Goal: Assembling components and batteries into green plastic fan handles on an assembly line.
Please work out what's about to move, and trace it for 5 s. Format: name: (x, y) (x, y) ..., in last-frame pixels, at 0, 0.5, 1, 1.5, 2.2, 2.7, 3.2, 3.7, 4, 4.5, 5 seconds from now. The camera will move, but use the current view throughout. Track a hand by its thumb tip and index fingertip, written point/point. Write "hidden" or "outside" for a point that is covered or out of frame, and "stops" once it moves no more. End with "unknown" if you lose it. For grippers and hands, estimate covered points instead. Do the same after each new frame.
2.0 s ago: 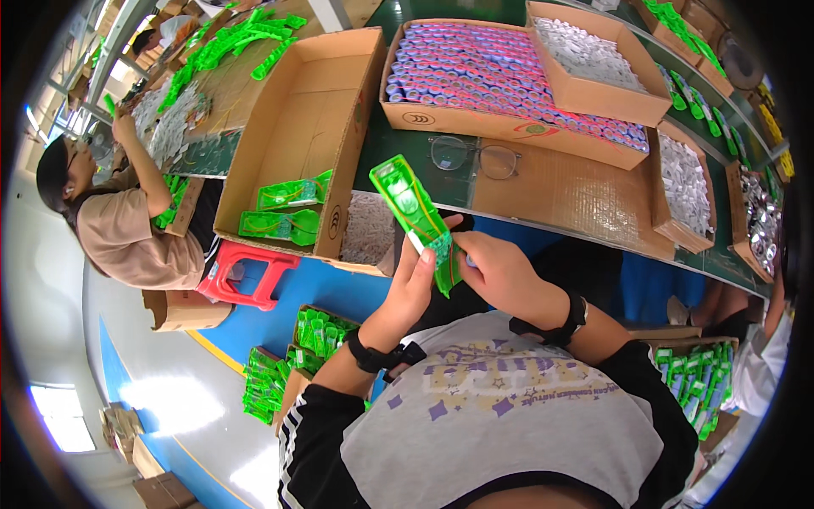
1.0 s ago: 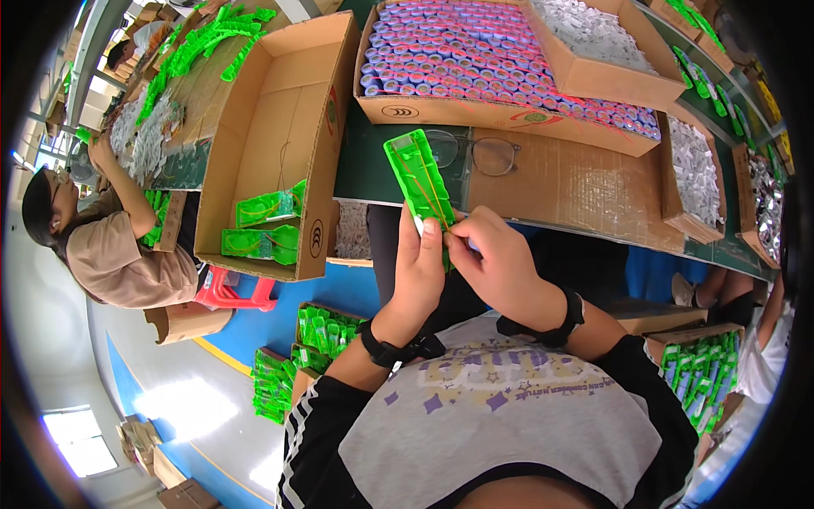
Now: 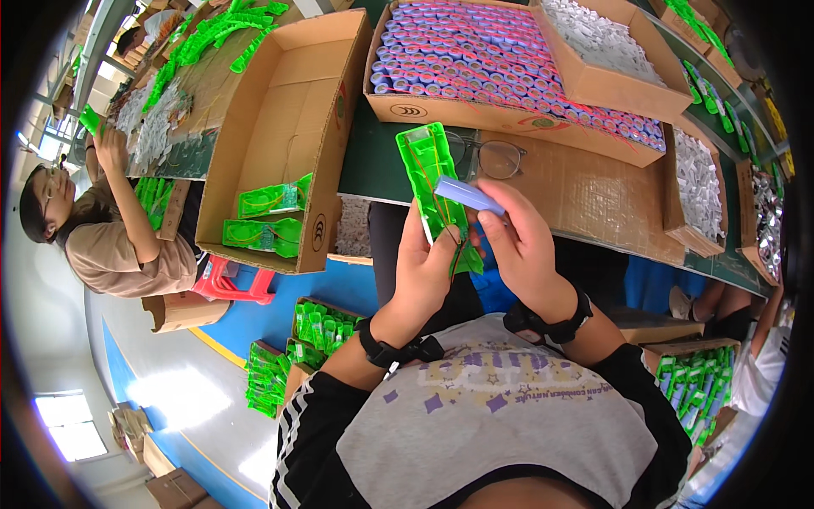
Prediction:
green plastic fan handle: (438, 195) (444, 195) (426, 194) (195, 286) (267, 121) (508, 241) (561, 286) (513, 30) (516, 42) stops
green plastic fan handle: (275, 197) (275, 197) (275, 197) (275, 197) (275, 197) (275, 197) (275, 197) (282, 201) (266, 190) (242, 249) (273, 198)
purple cylindrical battery: (469, 196) (463, 196) (439, 186) (300, 230) (341, 137) (486, 222) (550, 211) (507, 23) (506, 28) (506, 36) (506, 36)
purple cylindrical battery: hidden hidden hidden hidden hidden hidden hidden hidden hidden (365, 87) (415, 80)
left hand: (456, 227)/(451, 189) (460, 231)/(446, 186) (456, 232)/(438, 187) (340, 296)/(311, 221) (342, 205)/(338, 133) (483, 283)/(482, 222) (295, 306)/(306, 272) (263, 223)/(256, 180) (261, 215)/(258, 174) (171, 242)/(232, 225) (228, 197)/(236, 175)
right hand: (486, 217)/(482, 183) (477, 228)/(471, 204) (447, 220)/(458, 202) (293, 277)/(299, 231) (318, 168)/(332, 163) (483, 258)/(465, 239) (537, 252)/(526, 212) (509, 38)/(526, 25) (438, 34)/(429, 16) (376, 86)/(365, 84) (393, 31)/(381, 39)

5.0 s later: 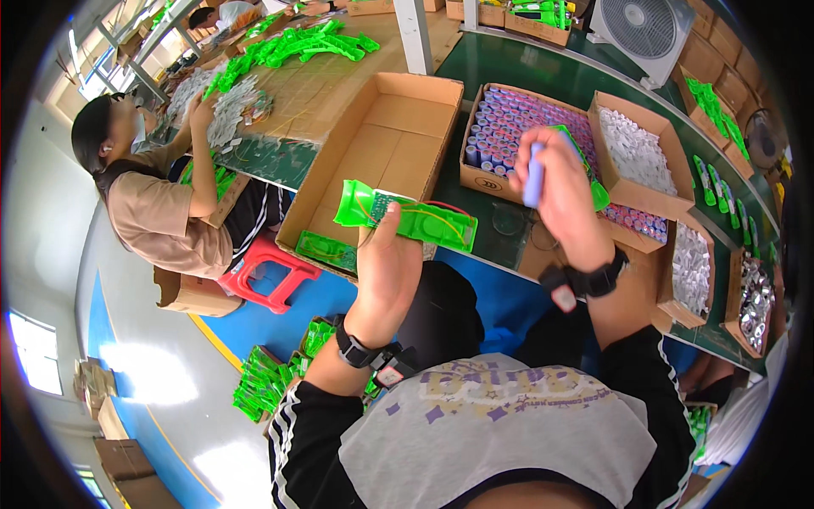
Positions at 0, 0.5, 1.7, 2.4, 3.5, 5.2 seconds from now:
green plastic fan handle: (407, 216) (493, 222) (472, 198) (489, 217) (489, 208) (565, 156)
green plastic fan handle: (328, 251) (328, 251) (328, 251) (328, 251) (328, 251) (348, 256)
purple cylindrical battery: (534, 176) (555, 224) (515, 242) (530, 189) (515, 205) (557, 129)
left hand: (394, 205)/(401, 192) (465, 245)/(467, 192) (468, 209)/(471, 186) (497, 233)/(491, 199) (497, 237)/(480, 194) (361, 277)/(359, 244)
right hand: (531, 144)/(521, 144) (532, 187)/(529, 192) (481, 241)/(493, 239) (526, 199)/(525, 170) (509, 218)/(503, 207) (557, 139)/(560, 137)

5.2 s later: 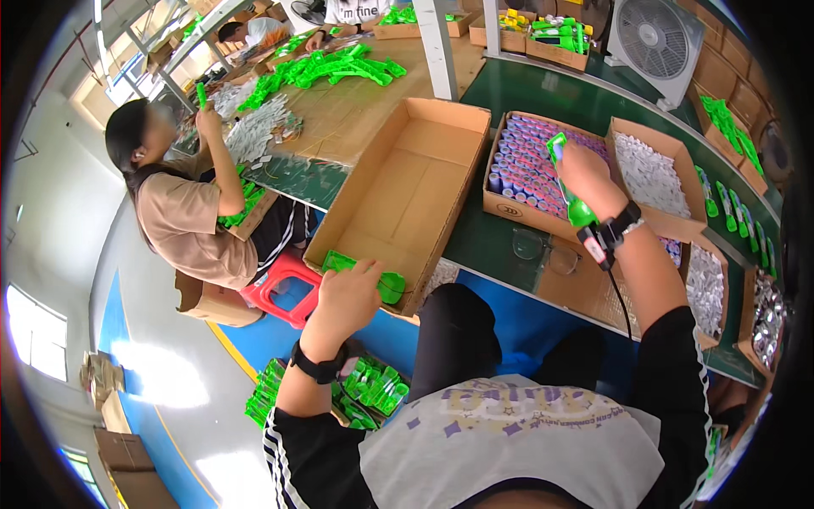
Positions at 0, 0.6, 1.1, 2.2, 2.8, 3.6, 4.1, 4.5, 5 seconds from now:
green plastic fan handle: (365, 275) (359, 261) (377, 229) (375, 195) (485, 224) (473, 206) (487, 214) (503, 223) (504, 231)
purple cylindrical battery: hidden hidden (493, 171) (546, 199) (523, 222) (491, 277) (518, 224) (509, 222) (503, 224)
left hand: (375, 294)/(375, 263) (373, 281)/(394, 258) (379, 225)/(347, 198) (375, 219)/(368, 217) (474, 247)/(476, 213) (479, 233)/(476, 203) (490, 240)/(492, 213) (505, 258)/(495, 215) (509, 260)/(499, 227)
right hand: (562, 161)/(566, 159) (493, 181)/(492, 174) (499, 177)/(499, 167) (560, 199)/(538, 191) (487, 218)/(485, 218) (482, 268)/(492, 257) (520, 234)/(512, 210) (507, 234)/(509, 220) (502, 229)/(503, 229)

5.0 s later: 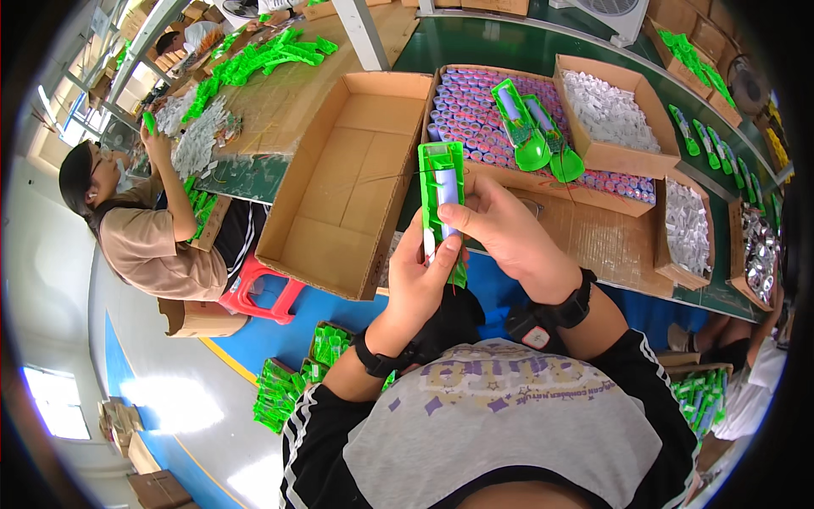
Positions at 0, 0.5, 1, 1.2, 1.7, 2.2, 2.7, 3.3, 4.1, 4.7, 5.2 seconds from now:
green plastic fan handle: (443, 211) (479, 213) (577, 222) (615, 225) (608, 164) (633, 172) (629, 176) (495, 109) (506, 116) (502, 129) (518, 142)
purple cylindrical battery: (448, 200) (488, 196) (586, 215) (623, 222) (615, 163) (638, 168) (632, 174) (483, 102) (506, 107) (502, 116) (514, 125)
long shallow cardboard box: (346, 181) (346, 181) (284, 155) (252, 114) (252, 49) (281, 53) (282, 49) (288, 54) stops
small white rectangular strip: hidden hidden hidden hidden hidden hidden hidden hidden hidden (582, 86) (550, 156)
left hand: (459, 239)/(445, 203) (274, 291)/(225, 291) (237, 264)/(247, 245) (199, 211)/(207, 202) (253, 88)/(261, 88) (299, 41)/(303, 48) (289, 48)/(286, 59) (493, 114)/(494, 106) (512, 115)/(514, 108) (511, 122)/(511, 115) (540, 131)/(540, 130)
right hand: (444, 207)/(449, 205) (482, 201)/(480, 188) (576, 224)/(582, 208) (616, 230)/(623, 212) (609, 174)/(618, 164) (630, 188)/(641, 182) (623, 188)/(634, 185) (511, 103)/(520, 106) (585, 99)/(587, 95) (588, 74)/(584, 73) (567, 156)/(560, 147)

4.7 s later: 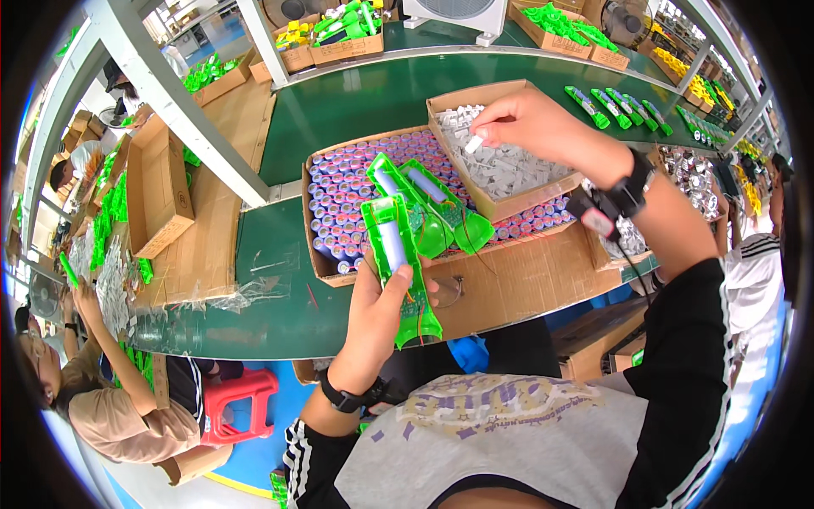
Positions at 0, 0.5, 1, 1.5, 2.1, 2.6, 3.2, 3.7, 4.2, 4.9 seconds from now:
green plastic fan handle: (410, 204) (410, 204) (410, 204) (410, 204) (410, 204) (410, 204) (410, 204) (410, 204) (412, 208) (487, 140)
green plastic fan handle: (401, 270) (426, 310) (450, 322) (485, 330) (487, 337) (486, 337) (505, 264) (600, 64) (592, 65) (592, 65)
purple cylindrical battery: (390, 186) (390, 186) (390, 186) (390, 186) (390, 186) (390, 186) (390, 186) (390, 186) (394, 197) (461, 124)
purple cylindrical battery: (394, 248) (415, 287) (443, 300) (493, 316) (495, 317) (494, 311) (501, 249) (600, 51) (589, 55) (589, 55)
small white rectangular strip: (474, 143) (468, 290) (493, 277) (496, 263) (489, 257) (481, 256) (457, 198) (578, 23) (560, 68) hidden
left hand: (408, 267)/(405, 244) (451, 305)/(448, 277) (481, 324)/(458, 286) (502, 346)/(487, 298) (502, 347)/(491, 293) (502, 340)/(497, 292) (524, 275)/(507, 239) (446, 157)/(414, 135) (433, 189)/(404, 212) (521, 100)/(520, 121)
right hand: (484, 139)/(477, 136) (490, 301)/(479, 288) (520, 291)/(509, 274) (531, 281)/(517, 264) (524, 279)/(523, 265) (519, 283)/(521, 271) (550, 320)/(538, 296) (626, 105)/(624, 114) (585, 108)/(585, 113) (535, 101)/(538, 98)

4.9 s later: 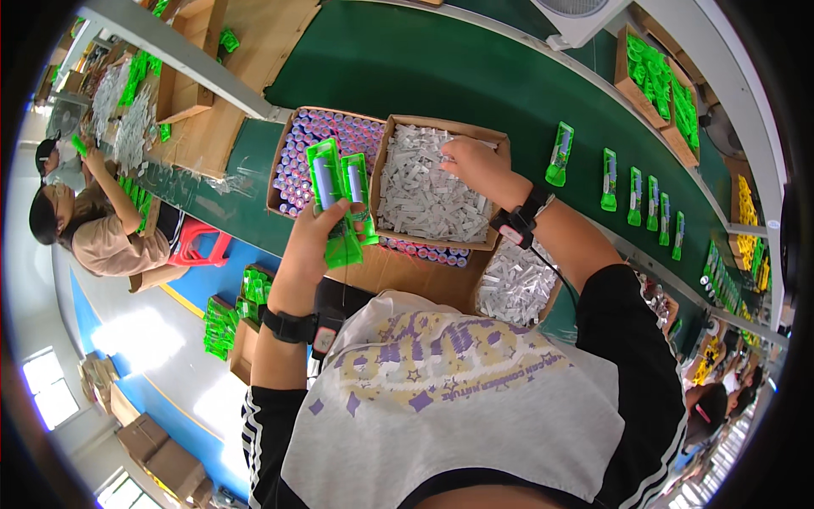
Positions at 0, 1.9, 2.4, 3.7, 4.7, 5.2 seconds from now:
green plastic fan handle: (359, 197) (359, 197) (359, 197) (341, 224) (354, 223) (383, 226)
green plastic fan handle: (333, 201) (418, 249) (425, 238) (526, 141) stops
purple cylindrical battery: (355, 183) (355, 183) (355, 183) (337, 204) (349, 207) (372, 202)
purple cylindrical battery: (326, 182) (422, 232) (432, 231) (528, 131) stops
small white rectangular strip: (448, 158) (427, 181) (440, 180) hidden hidden hidden
small white rectangular strip: hidden hidden hidden hidden (399, 225) (421, 244)
left hand: (343, 201)/(354, 204) (434, 274)/(425, 251) (429, 270)/(416, 239) (345, 224)/(344, 214) (379, 252)/(356, 225) (403, 256)/(393, 224)
right hand: (446, 165)/(455, 161) (448, 192)/(451, 186) (451, 189)/(449, 171) (541, 85)/(544, 84) (419, 232)/(412, 218) (425, 255)/(410, 245)

